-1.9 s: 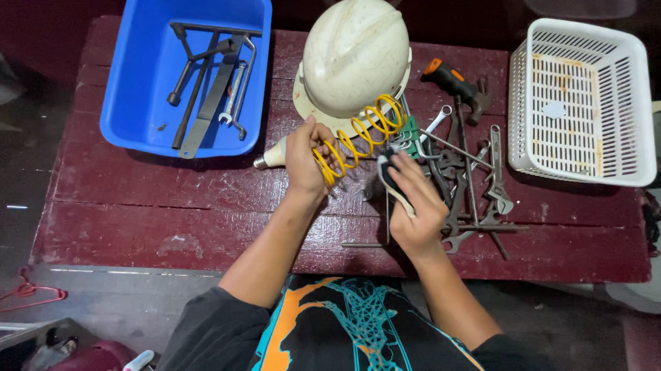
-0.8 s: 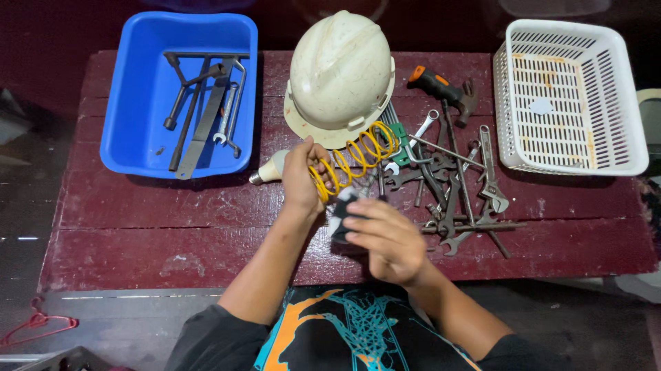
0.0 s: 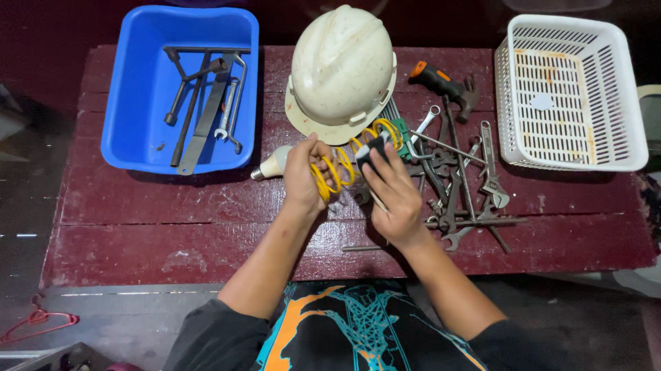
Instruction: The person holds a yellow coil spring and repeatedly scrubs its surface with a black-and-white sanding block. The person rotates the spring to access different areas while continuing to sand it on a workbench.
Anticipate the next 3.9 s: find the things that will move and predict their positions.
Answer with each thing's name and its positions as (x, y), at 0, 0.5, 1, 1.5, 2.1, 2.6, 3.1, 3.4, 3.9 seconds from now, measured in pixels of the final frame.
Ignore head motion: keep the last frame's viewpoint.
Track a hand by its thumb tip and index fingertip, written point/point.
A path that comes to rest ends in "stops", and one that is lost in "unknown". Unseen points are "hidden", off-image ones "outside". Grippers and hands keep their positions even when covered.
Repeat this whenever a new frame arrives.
yellow coil spring: (356, 159) (366, 176) (388, 186) (383, 175) (391, 163) (397, 161) (374, 162) (371, 165) (360, 162)
black-and-white sanding block: (374, 160) (391, 175) (410, 186) (420, 176) (422, 172) (418, 173) (406, 182) (398, 176) (430, 154)
left hand: (309, 135)/(322, 162) (321, 156)/(330, 187) (351, 184)/(357, 200) (350, 161)/(365, 173) (393, 188)/(374, 150) (386, 191)/(380, 154) (319, 148)/(364, 146) (325, 158)/(356, 152) (315, 151)/(347, 152)
right hand: (379, 183)/(364, 163) (404, 181)/(396, 146) (422, 189)/(415, 157) (424, 182)/(417, 146) (432, 178)/(426, 141) (428, 175)/(422, 142) (413, 183)/(403, 151) (404, 182)/(396, 149) (431, 167)/(446, 134)

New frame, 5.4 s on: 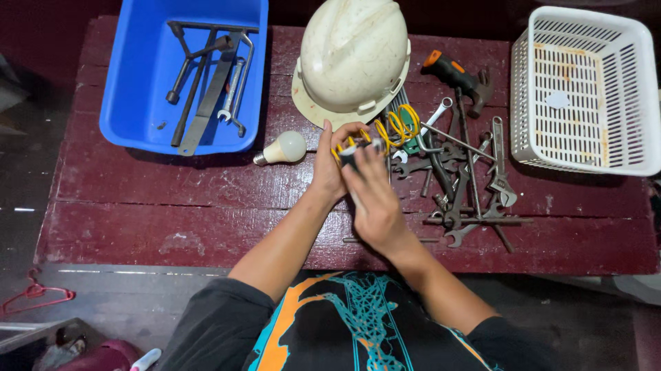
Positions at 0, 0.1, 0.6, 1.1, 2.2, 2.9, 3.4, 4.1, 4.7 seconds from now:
yellow coil spring: (377, 136) (373, 140) (378, 143) (379, 142) (368, 138) (366, 135) (364, 134) (367, 136) (374, 138)
black-and-white sanding block: (356, 160) (339, 183) (365, 167) (384, 156) (425, 152) (397, 166) (423, 150) (420, 148) (403, 155)
left hand: (323, 123)/(363, 129) (321, 122)/(365, 132) (307, 133)/(368, 129) (328, 125)/(367, 127) (324, 130)/(356, 128) (326, 130)/(353, 122) (324, 130)/(350, 124) (326, 132)/(355, 128) (335, 132)/(362, 129)
right hand: (355, 186)/(347, 167) (348, 203)/(334, 189) (366, 196)/(354, 172) (382, 166)/(380, 141) (431, 162)/(436, 135) (407, 166)/(414, 146) (437, 155)/(440, 138) (415, 161)/(424, 141) (404, 164)/(414, 148)

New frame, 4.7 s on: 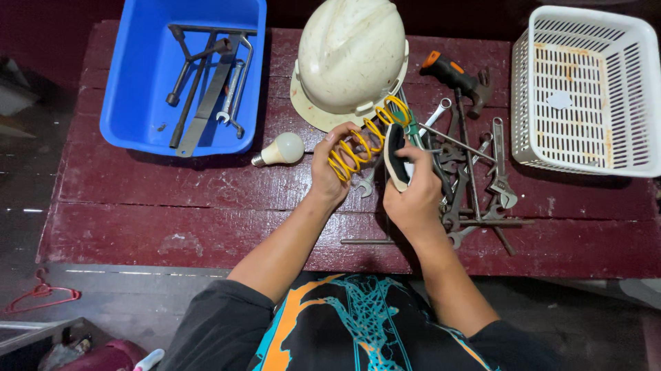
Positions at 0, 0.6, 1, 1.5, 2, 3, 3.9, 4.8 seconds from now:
yellow coil spring: (369, 138) (353, 138) (373, 169) (368, 174) (365, 152) (375, 139) (377, 138) (356, 126)
black-and-white sanding block: (397, 156) (445, 142) (447, 139) (412, 138) (436, 143) (381, 163) (380, 165) (368, 174)
left hand: (330, 132)/(356, 129) (307, 128)/(338, 128) (337, 141)/(363, 156) (332, 140)/(360, 162) (309, 121)/(355, 137) (342, 155)/(366, 138) (366, 162)/(365, 121) (331, 139)/(346, 127)
right hand: (398, 165)/(407, 148) (441, 152)/(453, 127) (442, 153)/(454, 130) (415, 147)/(384, 140) (435, 157)/(457, 124) (386, 183)/(379, 151) (388, 178)/(380, 152) (388, 189)/(371, 174)

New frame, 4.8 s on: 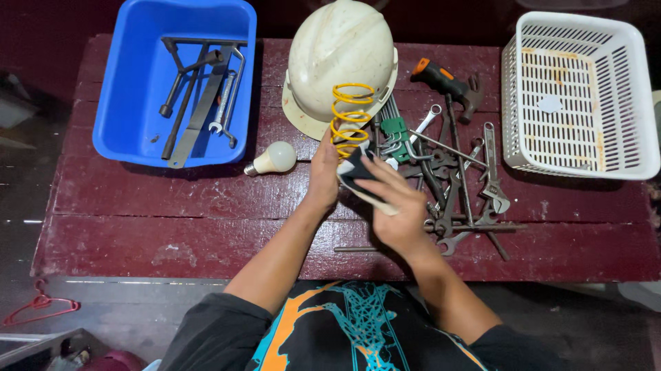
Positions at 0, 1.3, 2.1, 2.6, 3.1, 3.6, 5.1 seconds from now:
yellow coil spring: (351, 129) (358, 149) (374, 152) (367, 149) (359, 153) (364, 152) (369, 147)
black-and-white sanding block: (362, 176) (392, 164) (412, 139) (403, 151) (365, 167) (376, 147) (395, 150)
left hand: (326, 142)/(341, 130) (354, 163)/(351, 122) (368, 162)/(363, 125) (373, 163)/(354, 121) (355, 151)/(350, 118) (355, 146)/(356, 115) (368, 157)/(352, 121)
right hand: (382, 191)/(365, 176) (401, 178)/(397, 143) (410, 158)/(417, 118) (398, 173)/(402, 136) (375, 182)/(362, 155) (384, 163)/(372, 136) (388, 167)/(397, 124)

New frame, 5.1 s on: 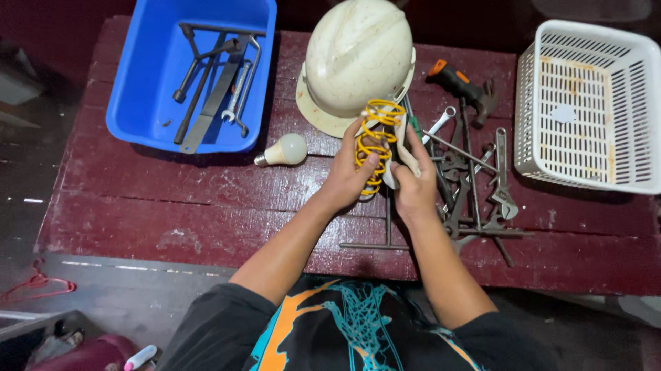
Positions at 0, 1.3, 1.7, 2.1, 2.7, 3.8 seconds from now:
yellow coil spring: (377, 146) (383, 141) (378, 139) (379, 138) (385, 151) (393, 161)
black-and-white sanding block: (403, 150) (399, 162) (398, 166) (404, 163) (405, 164) (409, 164)
left hand: (377, 156)/(362, 119) (389, 173)/(366, 116) (382, 170)/(368, 124) (379, 166)/(370, 122) (382, 171)/(376, 125) (389, 183)/(389, 138)
right hand: (395, 167)/(407, 125) (394, 175)/(403, 137) (394, 183)/(401, 140) (403, 183)/(407, 137) (404, 182)/(411, 137) (404, 175)/(411, 141)

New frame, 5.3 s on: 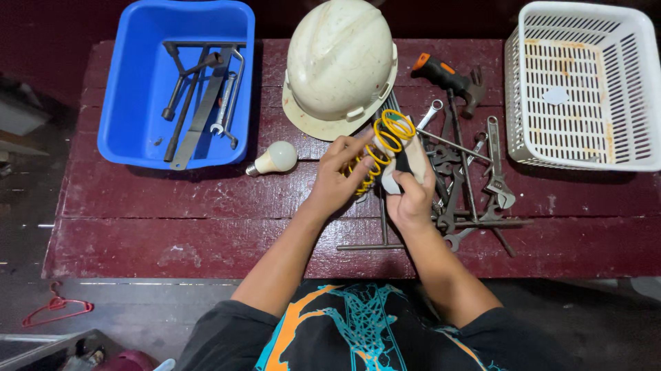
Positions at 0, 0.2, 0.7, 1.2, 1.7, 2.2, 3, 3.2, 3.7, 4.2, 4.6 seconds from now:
yellow coil spring: (381, 150) (381, 149) (377, 145) (373, 150) (373, 158) (373, 157) (365, 156) (365, 157) (357, 158) stops
black-and-white sanding block: (404, 161) (403, 161) (399, 158) (396, 157) (398, 159) (400, 158) (389, 162) (391, 157) (404, 158) (396, 161) (381, 168)
left hand: (371, 163)/(371, 131) (377, 167)/(368, 120) (379, 176)/(366, 127) (371, 169)/(364, 124) (365, 163)/(366, 124) (367, 164)/(362, 121) (369, 165)/(352, 119) (366, 162)/(353, 122) (359, 163)/(343, 118) (349, 159)/(349, 119) (349, 151)/(348, 125)
right hand: (395, 174)/(403, 128) (394, 176)/(399, 129) (392, 175)/(400, 138) (390, 175)/(395, 134) (390, 175)/(398, 133) (393, 177)/(402, 133) (387, 174)/(396, 136) (387, 173)/(397, 132) (401, 175)/(415, 134) (394, 176)/(402, 137) (380, 181)/(383, 145)

